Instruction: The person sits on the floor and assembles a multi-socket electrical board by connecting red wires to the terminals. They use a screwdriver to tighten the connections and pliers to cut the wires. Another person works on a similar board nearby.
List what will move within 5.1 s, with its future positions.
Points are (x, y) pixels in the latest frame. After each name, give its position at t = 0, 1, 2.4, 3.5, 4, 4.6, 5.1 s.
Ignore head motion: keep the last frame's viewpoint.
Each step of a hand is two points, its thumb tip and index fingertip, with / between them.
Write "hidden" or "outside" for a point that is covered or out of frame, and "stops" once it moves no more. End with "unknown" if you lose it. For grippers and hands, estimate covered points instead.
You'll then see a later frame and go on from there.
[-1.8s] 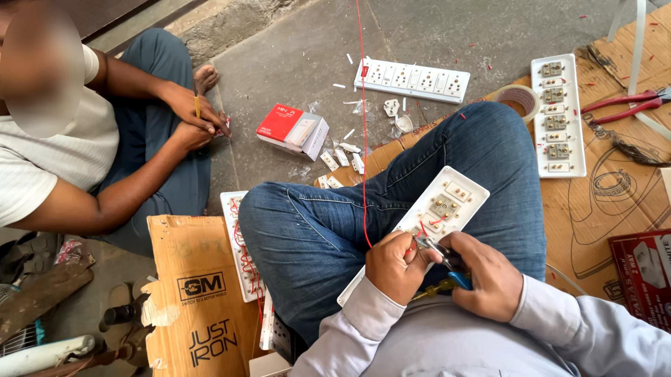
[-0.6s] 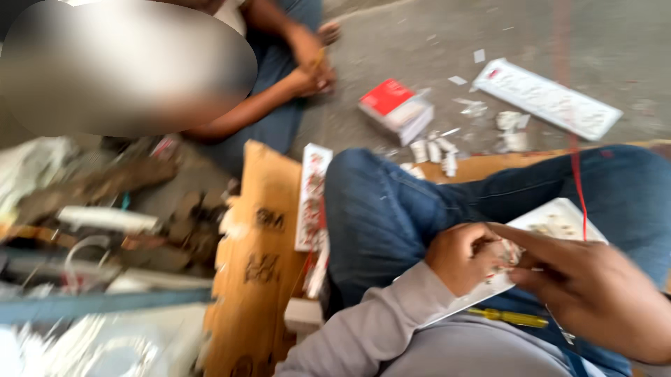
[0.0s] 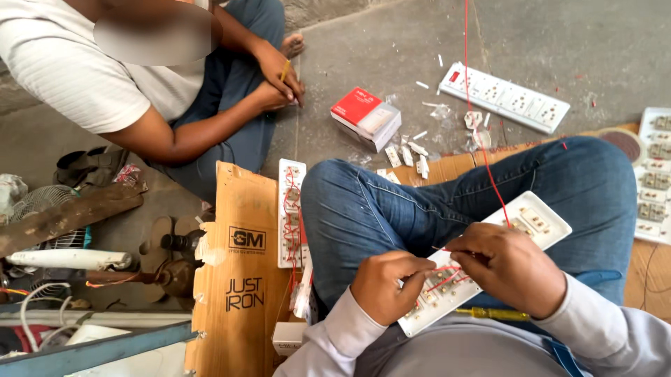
white multi-socket board: (484, 264) (484, 264) (484, 264) (484, 264) (484, 264) (488, 253) (487, 248)
long red wire: (482, 152) (501, 162) (498, 163) (481, 160) (463, 157) (452, 161) (444, 164)
left hand: (425, 272)/(429, 266) (425, 282)/(428, 267) (426, 274)/(429, 259) (426, 256)/(428, 259) (475, 257)/(489, 244) (463, 250)/(458, 249) (478, 254)/(467, 258)
right hand: (458, 257)/(449, 248) (450, 283)/(448, 276) (450, 278)/(449, 270) (454, 293)/(438, 271) (493, 257)/(487, 253) (476, 264)/(481, 242) (502, 280)/(504, 274)

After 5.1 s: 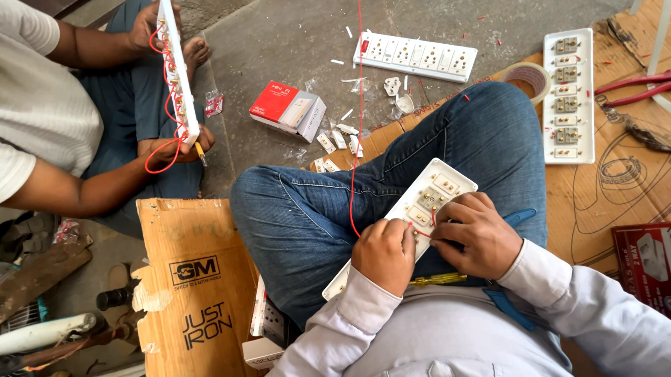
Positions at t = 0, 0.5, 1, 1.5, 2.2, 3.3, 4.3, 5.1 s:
white multi-socket board: (405, 228) (405, 226) (393, 226) (388, 228) (389, 228) (393, 222) (401, 220) (388, 212)
long red wire: (359, 147) (353, 145) (354, 146) (350, 146) (352, 145) (355, 141) (362, 130) (352, 125)
left hand: (411, 228)/(401, 235) (409, 225)/(400, 233) (399, 225)/(395, 225) (399, 228)/(394, 227) (400, 228)/(396, 229) (414, 220)/(405, 226) (409, 223)/(405, 222) (412, 210)/(406, 203)
right hand: (438, 246)/(438, 240) (421, 219)/(421, 208) (417, 223)/(419, 213) (416, 215)/(409, 206) (422, 208)/(406, 199) (433, 202)/(429, 194) (425, 218)/(425, 211) (432, 202)/(425, 194)

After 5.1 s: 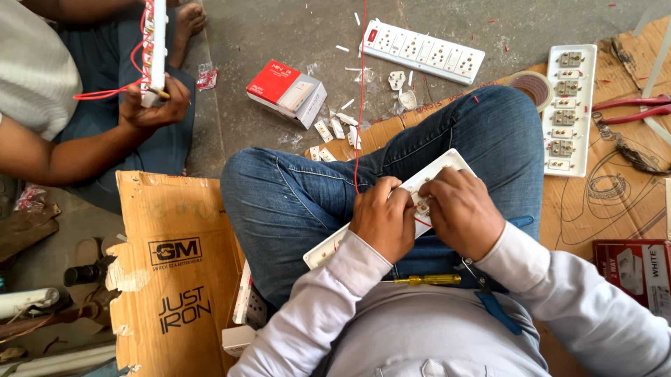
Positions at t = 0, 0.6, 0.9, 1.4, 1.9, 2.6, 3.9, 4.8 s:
white multi-socket board: (394, 209) (397, 215) (399, 215) (401, 210) (389, 211) (389, 210) (386, 211) (400, 239)
long red wire: (361, 120) (361, 120) (363, 120) (358, 120) (345, 125) (341, 121) (342, 108) (340, 74)
yellow screwdriver: (425, 280) (425, 280) (425, 280) (429, 284) (434, 199) (421, 201) (433, 193) (419, 282)
left hand: (411, 211)/(406, 204) (419, 210)/(412, 204) (420, 210)/(413, 207) (420, 207)/(423, 194) (419, 205)/(424, 200) (420, 203)/(425, 199) (419, 203)/(425, 198) (391, 191)/(389, 188)
right hand: (432, 206)/(426, 197) (446, 209)/(442, 200) (451, 211)/(443, 200) (451, 286)/(442, 270) (468, 202)/(446, 195) (436, 205)/(431, 196) (449, 193)/(450, 187) (494, 308)/(489, 225)

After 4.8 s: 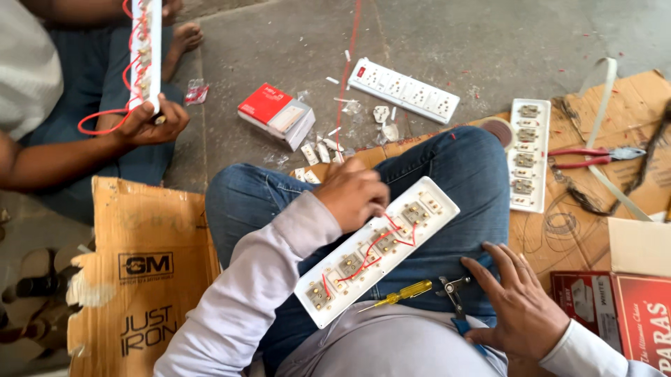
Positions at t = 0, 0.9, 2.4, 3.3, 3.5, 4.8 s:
long red wire: (342, 99) (369, 92) (409, 74) (423, 114) (410, 111) (396, 123)
blue-handled wire stripper: (457, 298) (507, 263) (503, 255) (496, 251) (486, 261) (485, 265)
left hand: (379, 215)/(377, 211) (449, 203)/(448, 198) (462, 194)/(465, 193) (449, 248)/(443, 235) (457, 254)/(426, 253) (454, 243)/(421, 241)
right hand: (467, 336)/(467, 255) (506, 288)/(491, 245) (484, 284)/(473, 236) (471, 279)/(476, 229) (461, 288)/(463, 243) (452, 284)/(451, 246)

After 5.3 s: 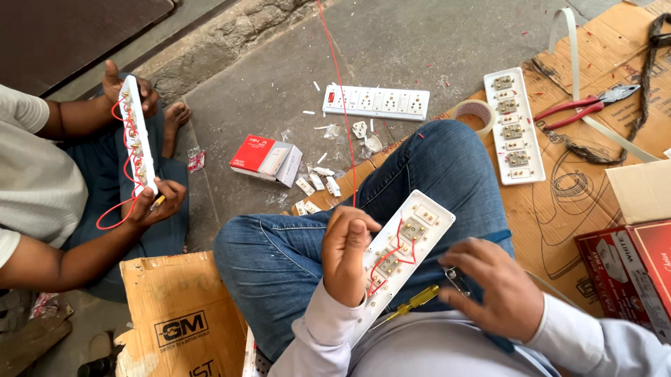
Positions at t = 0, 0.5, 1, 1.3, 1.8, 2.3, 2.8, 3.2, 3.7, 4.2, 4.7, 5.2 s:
long red wire: (349, 131) (387, 126) (459, 123) (453, 132) (421, 137) (422, 140) (413, 140) (407, 141) (405, 143) (402, 142) (399, 143) (380, 128)
left hand: (364, 219)/(379, 227) (406, 234)/(405, 222) (390, 229)/(388, 222) (353, 246)/(363, 236) (364, 251)/(362, 246) (363, 254)/(361, 238) (358, 245)/(357, 241) (379, 257)/(376, 248) (373, 255)/(373, 245) (378, 255)/(369, 242) (362, 250)/(371, 259) (379, 255)/(377, 257)
right hand: (443, 296)/(440, 257) (429, 241)/(424, 228) (405, 224)/(401, 219) (386, 244)/(381, 236) (377, 253)/(376, 243) (386, 249)/(383, 243) (387, 252)/(383, 247) (389, 256)/(385, 251) (390, 250)/(387, 244) (391, 249)/(386, 245) (396, 249)/(389, 244) (388, 257)/(372, 248)

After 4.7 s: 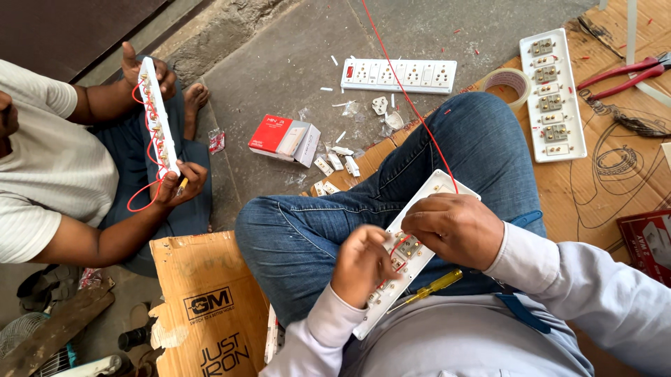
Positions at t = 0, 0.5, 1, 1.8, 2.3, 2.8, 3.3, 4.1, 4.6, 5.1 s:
white multi-socket board: (407, 253) (407, 253) (407, 253) (383, 233) (379, 234) (380, 235) (380, 235) (385, 237) (388, 236) (385, 242)
long red wire: (421, 120) (400, 105) (340, 98) (343, 122) (351, 128) (353, 129) (356, 126) (365, 123) (366, 126) (362, 121)
yellow screwdriver: (427, 290) (427, 290) (427, 290) (427, 290) (427, 290) (427, 290) (427, 290) (427, 290) (427, 290) (412, 290)
left hand: (380, 235)/(389, 243) (397, 240)/(395, 241) (435, 207)/(434, 187) (434, 209)/(430, 214) (435, 213)/(431, 215) (435, 212)/(432, 215) (436, 209)/(433, 212) (438, 210)/(437, 205) (435, 209)/(438, 192) (442, 204)/(436, 193)
right hand: (415, 234)/(408, 229) (406, 243)/(390, 234) (433, 208)/(426, 202) (454, 189)/(453, 185) (453, 200)/(444, 190) (454, 197)/(443, 192) (456, 196)/(444, 190) (450, 199)/(447, 190) (454, 196)/(444, 186) (454, 289)/(440, 277)

